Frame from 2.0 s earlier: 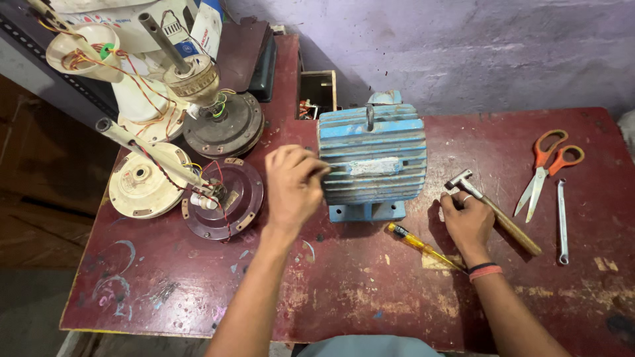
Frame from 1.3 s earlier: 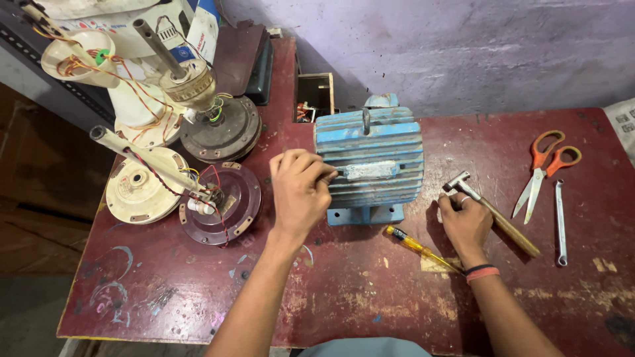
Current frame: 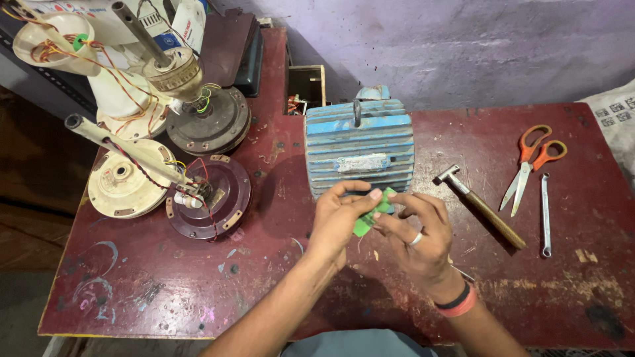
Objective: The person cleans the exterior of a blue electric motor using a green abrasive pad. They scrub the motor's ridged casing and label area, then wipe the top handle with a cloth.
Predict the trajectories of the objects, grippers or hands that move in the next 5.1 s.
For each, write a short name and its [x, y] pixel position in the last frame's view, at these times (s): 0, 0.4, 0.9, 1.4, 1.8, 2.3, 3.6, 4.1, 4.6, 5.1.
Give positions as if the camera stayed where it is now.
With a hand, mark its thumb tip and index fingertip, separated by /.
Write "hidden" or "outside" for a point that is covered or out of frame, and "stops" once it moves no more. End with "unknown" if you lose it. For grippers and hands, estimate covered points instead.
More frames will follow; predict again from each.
green abrasive pad: [374, 212] [396, 180] [387, 172] [397, 173] [396, 175] [387, 177] [328, 175] [324, 176] [317, 174] [349, 175]
left hand: [374, 195]/[370, 186] [347, 105]/[340, 94] [352, 114]/[351, 111] [350, 113]/[348, 109] [347, 114]/[347, 107] [345, 117]/[346, 109] [256, 235]/[257, 233] [282, 240]/[283, 238] [285, 252]/[285, 250] [288, 321]/[289, 319]
right hand: [383, 216]/[380, 211] [418, 192]/[404, 182] [406, 178]/[391, 172] [414, 176]/[402, 172] [409, 175]/[401, 172] [401, 179]/[392, 174] [350, 185]/[336, 180] [350, 185]/[334, 178] [338, 183]/[325, 179] [364, 181]/[356, 179]

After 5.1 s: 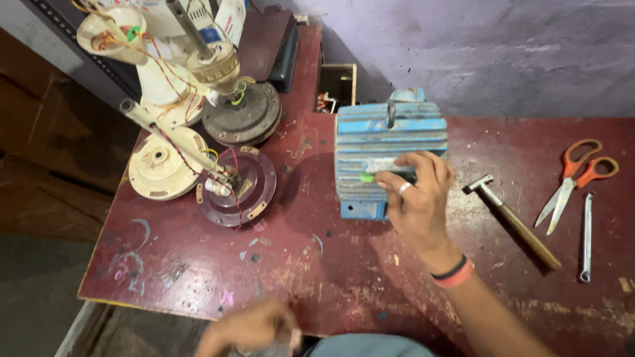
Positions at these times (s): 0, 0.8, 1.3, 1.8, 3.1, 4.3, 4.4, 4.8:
green abrasive pad: [372, 178] [339, 180] [338, 178] [349, 179] [427, 179] [428, 178] [413, 180] [393, 181]
left hand: [300, 317]/[301, 315] [359, 112]/[367, 111] [359, 112]/[367, 111] [360, 112]/[368, 111] [356, 114]/[365, 111] [354, 115]/[363, 111] stops
right hand: [387, 185]/[379, 182] [343, 190]/[342, 179] [353, 185]/[343, 176] [367, 187]/[356, 180] [428, 186]/[417, 178] [411, 186]/[428, 177] [401, 190]/[417, 180] [382, 190]/[397, 183]

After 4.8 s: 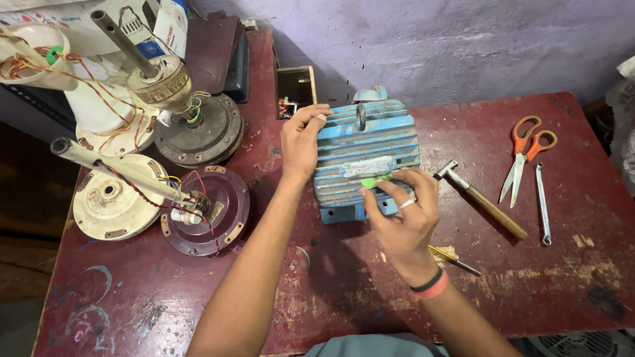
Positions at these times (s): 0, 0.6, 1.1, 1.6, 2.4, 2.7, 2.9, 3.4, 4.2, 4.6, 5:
green abrasive pad: [375, 180] [345, 187] [365, 188] [358, 184] [327, 185] [377, 182] [355, 188] [394, 178] [331, 188] [353, 186] [363, 179]
left hand: [321, 118]/[329, 114] [321, 119]/[329, 115] [333, 171]/[328, 161] [344, 197]/[351, 187] [320, 191]/[319, 187] [365, 192]/[366, 187] [341, 193]/[342, 188] [380, 187]/[381, 182] [326, 144]/[322, 133] [336, 109]/[335, 110] [335, 110]/[334, 106]
right hand: [366, 191]/[380, 182] [339, 199]/[350, 192] [395, 200]/[404, 184] [384, 187]/[375, 181] [348, 188]/[345, 185] [395, 183]/[393, 179] [370, 189]/[369, 186] [409, 180]/[408, 174] [361, 194]/[347, 189] [381, 192]/[366, 187] [385, 181]/[373, 178]

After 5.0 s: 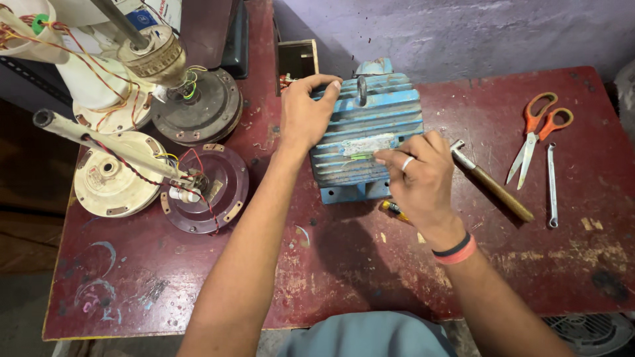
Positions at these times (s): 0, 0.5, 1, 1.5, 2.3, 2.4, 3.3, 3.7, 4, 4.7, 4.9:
green abrasive pad: [363, 157] [344, 162] [342, 163] [322, 165] [325, 169] [309, 172] [307, 169] [310, 167] [317, 166] [368, 168] [449, 153]
left hand: [336, 84]/[336, 80] [332, 84]/[334, 82] [328, 84]/[332, 81] [327, 84]/[331, 79] [332, 86]/[334, 82] [332, 86]/[334, 82] [331, 87]/[334, 83] [330, 85]/[333, 83] [326, 85]/[332, 83] [337, 91]/[339, 84] [369, 120]/[347, 76]
right hand: [386, 159]/[374, 156] [371, 168]/[358, 165] [363, 167]/[353, 164] [343, 168]/[333, 167] [351, 176]/[335, 171] [337, 182]/[318, 173] [337, 178]/[320, 170] [339, 177]/[323, 171] [345, 177]/[331, 170] [378, 173]/[366, 173] [444, 160]/[449, 149]

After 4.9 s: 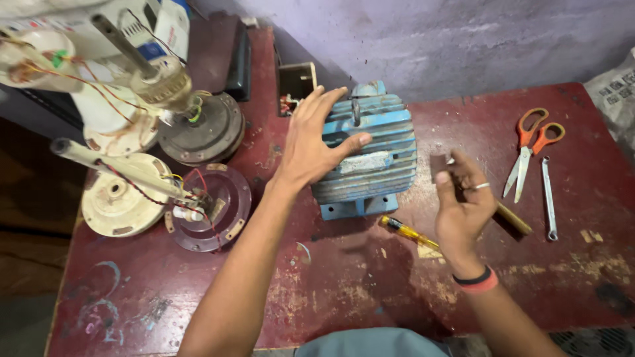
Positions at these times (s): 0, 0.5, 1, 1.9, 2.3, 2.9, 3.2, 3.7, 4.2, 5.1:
green abrasive pad: [442, 167] [389, 125] [395, 184] [377, 181] [361, 184] [359, 184] [336, 189] [351, 185] [361, 182] [338, 189]
left hand: [363, 138]/[341, 98] [360, 130]/[344, 108] [351, 153]/[342, 131] [340, 112]/[341, 106] [338, 110]/[337, 102] [336, 112]/[335, 104] [336, 113]/[335, 103] [331, 112]/[334, 103] [328, 113]/[332, 104] [327, 115]/[330, 106]
right hand: [437, 174]/[441, 164] [387, 120]/[394, 119] [418, 191]/[404, 182] [402, 187]/[382, 179] [380, 190]/[369, 181] [370, 190]/[360, 180] [355, 195]/[344, 184] [371, 190]/[358, 179] [377, 187]/[369, 179] [355, 194]/[347, 186]

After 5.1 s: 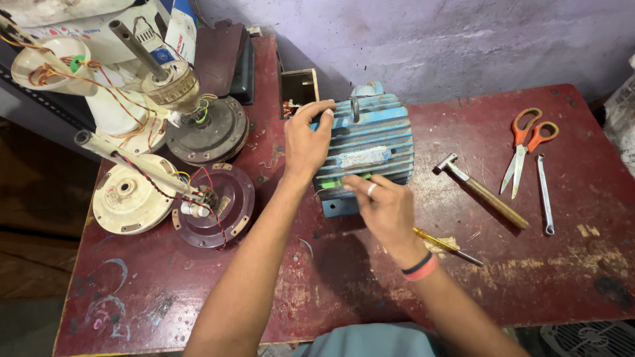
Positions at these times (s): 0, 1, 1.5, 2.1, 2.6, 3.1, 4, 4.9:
green abrasive pad: [339, 182] [333, 185] [331, 184] [363, 180] [354, 180] [332, 184] [301, 186] [330, 184]
right hand: [355, 187]/[348, 180] [356, 192]/[345, 182] [354, 190]/[343, 183] [388, 186]/[375, 176] [377, 185]/[365, 174] [353, 189]/[341, 179] [327, 191]/[317, 182] [353, 186]/[341, 177]

